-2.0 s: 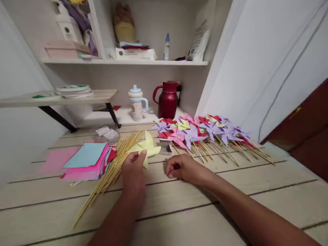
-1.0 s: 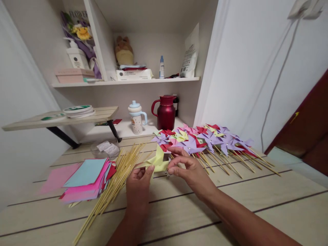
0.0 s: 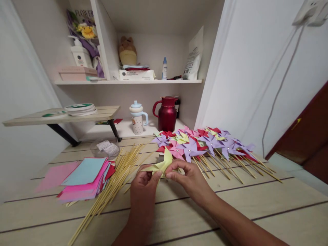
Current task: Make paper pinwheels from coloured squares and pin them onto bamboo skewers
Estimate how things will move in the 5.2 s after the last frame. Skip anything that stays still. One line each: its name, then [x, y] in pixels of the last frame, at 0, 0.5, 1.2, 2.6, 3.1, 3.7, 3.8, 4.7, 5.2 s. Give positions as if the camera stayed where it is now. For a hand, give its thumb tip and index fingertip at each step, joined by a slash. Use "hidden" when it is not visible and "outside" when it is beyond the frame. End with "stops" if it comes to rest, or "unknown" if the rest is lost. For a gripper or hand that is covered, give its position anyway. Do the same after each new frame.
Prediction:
yellow paper pinwheel: [162, 165] [162, 166] [161, 165] [163, 166] [163, 169] [165, 169] [165, 169] [169, 170] [167, 167]
left hand: [161, 171]/[158, 168] [162, 171]/[159, 169] [162, 172]/[158, 168] [160, 172]/[160, 170] [158, 173]/[155, 167] [159, 172]/[158, 170] [160, 172]/[159, 171] [163, 176]/[164, 176] [161, 169]/[165, 168]
right hand: [167, 174]/[167, 176] [167, 173]/[167, 175] [166, 172]/[168, 174] [165, 172]/[164, 162] [165, 172]/[165, 169] [166, 172]/[166, 167] [166, 172]/[166, 168] [168, 171]/[167, 160] [167, 168]/[165, 163]

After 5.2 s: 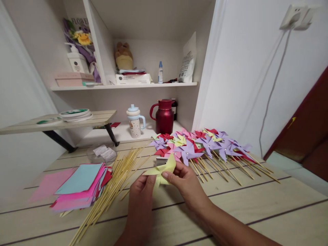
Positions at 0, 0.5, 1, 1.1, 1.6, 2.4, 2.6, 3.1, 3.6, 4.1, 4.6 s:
yellow paper pinwheel: [163, 172] [165, 182] [168, 188] [167, 189] [168, 195] [166, 174] [166, 174] [165, 173] [166, 175] [166, 182] [165, 181]
left hand: [158, 174]/[161, 173] [158, 183]/[161, 182] [155, 188]/[163, 185] [155, 188]/[162, 184] [157, 190]/[164, 185] [164, 179]/[160, 173] [162, 177]/[160, 177] [160, 176]/[159, 177] [163, 177]/[162, 177] [155, 172]/[152, 167] [137, 165]/[137, 167]
right hand: [163, 173]/[162, 167] [167, 176]/[170, 178] [170, 180]/[175, 160] [168, 184]/[168, 172] [170, 181]/[170, 186] [166, 173]/[168, 167] [164, 177]/[170, 171] [163, 179]/[168, 170] [164, 178]/[168, 172] [165, 185]/[168, 179] [167, 183]/[166, 180]

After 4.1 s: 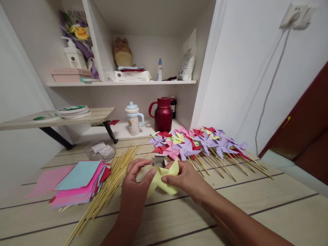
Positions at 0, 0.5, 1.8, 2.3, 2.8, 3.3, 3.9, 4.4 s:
yellow paper pinwheel: [163, 178] [163, 177] [169, 173] [168, 175] [169, 173] [173, 166] [176, 160] [175, 162]
bamboo skewer: hidden hidden [140, 162] [140, 154] [139, 147] [138, 140] [139, 159] [139, 159]
left hand: [153, 169]/[150, 164] [135, 162]/[136, 164] [128, 163]/[131, 162] [150, 152]/[147, 147] [146, 146]/[144, 143] [134, 141]/[132, 140] [118, 157]/[122, 157] [114, 159]/[118, 158]
right hand: [163, 181]/[166, 175] [164, 179]/[164, 176] [175, 168]/[169, 171] [173, 168]/[169, 173] [175, 166]/[170, 170] [179, 162]/[174, 165] [181, 159]/[176, 159] [178, 162]/[174, 161]

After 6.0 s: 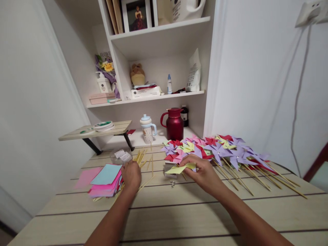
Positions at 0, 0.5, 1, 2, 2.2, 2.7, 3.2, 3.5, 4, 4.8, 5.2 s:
yellow paper pinwheel: [180, 169] [179, 169] [181, 168] [188, 158] [192, 153] [189, 157] [187, 159] [188, 158] [187, 161] [187, 160] [178, 179]
bamboo skewer: hidden hidden hidden [190, 217] [190, 217] [183, 208] [183, 201] [168, 176] [140, 175] [149, 179] [156, 170]
left hand: [141, 167]/[137, 161] [144, 156]/[145, 156] unknown
right hand: [183, 167]/[181, 169] [183, 168]/[180, 169] [184, 168]/[180, 169] [189, 160]/[190, 158] [191, 155]/[194, 153] [189, 159]/[191, 156] [187, 161]/[189, 158] [188, 160]/[191, 157] [185, 162]/[188, 158] [186, 163]/[189, 159] [179, 176]/[178, 177]

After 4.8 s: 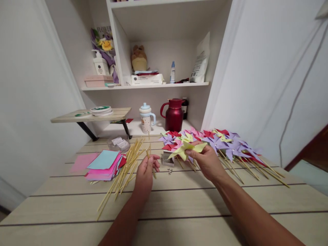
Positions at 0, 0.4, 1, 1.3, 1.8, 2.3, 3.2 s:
yellow paper pinwheel: [187, 149] [178, 166] [178, 169] [180, 166] [180, 168] [181, 171] [182, 170]
bamboo skewer: [151, 164] [159, 156] [165, 153] [166, 152] [167, 155] [168, 153] [171, 154]
left hand: [153, 157]/[158, 159] [159, 162]/[162, 156] [156, 166]/[161, 163] [158, 170]/[166, 165] [160, 172]/[167, 166] [159, 170]/[164, 164] [159, 174]/[165, 165]
right hand: [186, 151]/[189, 148] [179, 163]/[178, 164] [182, 162]/[176, 162] [182, 160]/[178, 159] [184, 160]/[181, 162] stops

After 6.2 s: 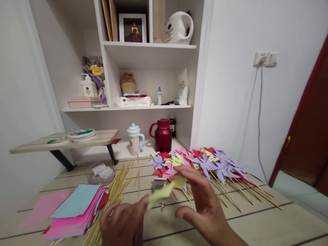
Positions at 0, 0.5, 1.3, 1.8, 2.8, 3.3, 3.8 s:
yellow paper pinwheel: [165, 191] [142, 178] [142, 181] [147, 177] [140, 182] stops
left hand: [138, 206]/[144, 198] [143, 200]/[145, 205] [152, 202]/[154, 205] [160, 205]/[160, 210] [151, 199]/[153, 216] [144, 199]/[153, 214] unknown
right hand: [179, 209]/[184, 173] [174, 175]/[174, 179] [149, 241]/[151, 241] [148, 226]/[154, 236] [149, 237]/[156, 242] stops

